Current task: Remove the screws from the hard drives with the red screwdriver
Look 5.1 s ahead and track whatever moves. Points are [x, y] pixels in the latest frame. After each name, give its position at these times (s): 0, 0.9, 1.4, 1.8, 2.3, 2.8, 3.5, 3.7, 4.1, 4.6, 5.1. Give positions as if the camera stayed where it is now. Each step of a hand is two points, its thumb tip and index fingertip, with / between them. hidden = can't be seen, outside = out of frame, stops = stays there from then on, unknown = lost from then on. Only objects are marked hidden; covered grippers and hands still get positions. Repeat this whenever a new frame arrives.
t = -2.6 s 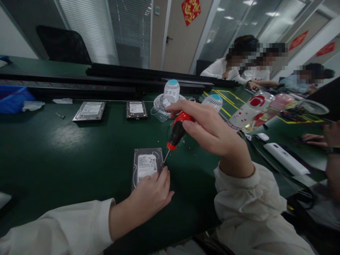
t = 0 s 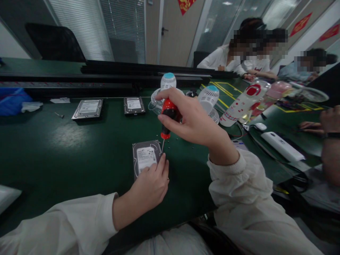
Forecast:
red and black screwdriver: [167, 125] [181, 115] [191, 145] [189, 157] [187, 158] [185, 156] [184, 166] stops
left hand: [167, 178]/[168, 160] [167, 179]/[167, 160] [165, 180]/[170, 165] [159, 182]/[168, 171] [152, 184]/[165, 177] [152, 186]/[166, 178] [153, 185]/[166, 177] [153, 185]/[166, 178] stops
right hand: [161, 117]/[155, 102] [176, 102]/[173, 87] [184, 151]/[189, 148] [185, 170]/[186, 169] [181, 174]/[182, 166] [182, 172]/[182, 165] [183, 135]/[184, 130] [182, 136]/[182, 131] [178, 138]/[179, 134] [177, 138]/[178, 133] [180, 135]/[180, 137]

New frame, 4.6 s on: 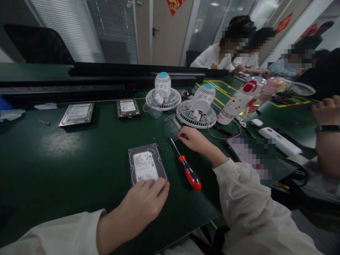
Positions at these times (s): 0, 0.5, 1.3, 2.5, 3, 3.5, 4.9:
left hand: [155, 193]/[167, 184] [156, 193]/[167, 185] [157, 188]/[163, 181] [158, 191]/[162, 184] [159, 191]/[164, 178] stops
right hand: [176, 139]/[176, 134] [179, 137]/[179, 139] [165, 168]/[165, 169] [163, 174]/[163, 174] [163, 173]/[163, 174] [160, 172]/[162, 173] [161, 172]/[162, 174]

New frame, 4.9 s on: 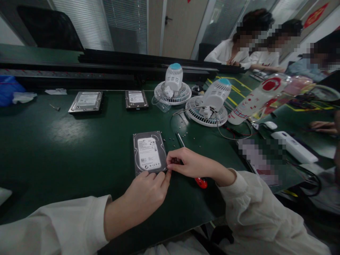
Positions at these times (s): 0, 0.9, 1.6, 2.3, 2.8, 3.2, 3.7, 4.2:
red and black screwdriver: [199, 180] [199, 180] [199, 180] [199, 180] [194, 167] [198, 163] hidden [195, 124]
right hand: [167, 167]/[168, 169] [167, 164]/[168, 169] [171, 167]/[170, 169] [200, 152]/[187, 145] [198, 170]/[187, 168] [200, 170]/[190, 164] [195, 120]/[254, 74] [202, 104]/[201, 109]

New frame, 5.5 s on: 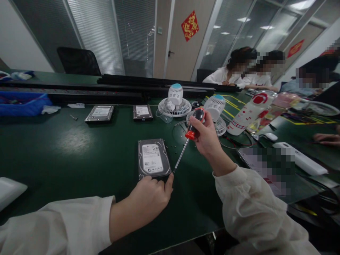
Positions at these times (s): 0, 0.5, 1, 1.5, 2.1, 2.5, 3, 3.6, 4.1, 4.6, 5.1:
red and black screwdriver: [192, 132] [195, 132] [198, 128] [198, 126] [205, 128] [202, 132] [207, 125] [189, 118] [185, 124] [183, 126] [181, 128]
right hand: [190, 116]/[196, 113] [193, 114]/[199, 113] [197, 112]/[207, 106] [197, 113]/[208, 106] [207, 113]/[211, 107] [201, 111]/[203, 115] [202, 113]/[219, 102] [185, 119]/[199, 94] [180, 124]/[187, 103] [177, 128]/[183, 109] [177, 133]/[179, 111]

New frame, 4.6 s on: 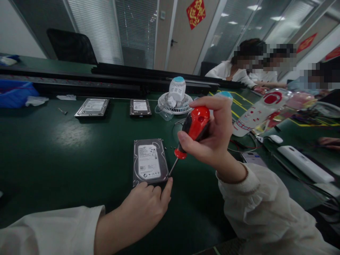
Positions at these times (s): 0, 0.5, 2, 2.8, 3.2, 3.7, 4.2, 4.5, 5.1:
red and black screwdriver: [188, 137] [185, 139] [183, 147] [182, 148] [184, 149] [181, 147] [188, 149] [191, 146] [194, 149]
right hand: [179, 134]/[188, 110] [178, 140]/[183, 113] [190, 136]/[171, 105] [186, 142]/[175, 112] [191, 142]/[173, 110] [194, 144]/[176, 98] [191, 150]/[201, 110] [201, 143]/[198, 106] [218, 141]/[202, 109]

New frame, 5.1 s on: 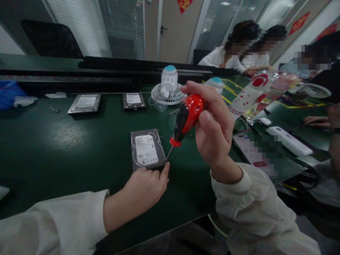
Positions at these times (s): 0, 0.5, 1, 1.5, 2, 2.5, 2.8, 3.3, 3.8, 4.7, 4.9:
right hand: [201, 116]/[186, 88] [189, 122]/[196, 88] [198, 122]/[191, 90] [190, 124]/[194, 92] [185, 129]/[199, 97] [190, 121]/[197, 96] [192, 125]/[201, 97] [184, 130]/[201, 100] [188, 130]/[199, 100] [197, 129]/[198, 97] [195, 133]/[199, 98]

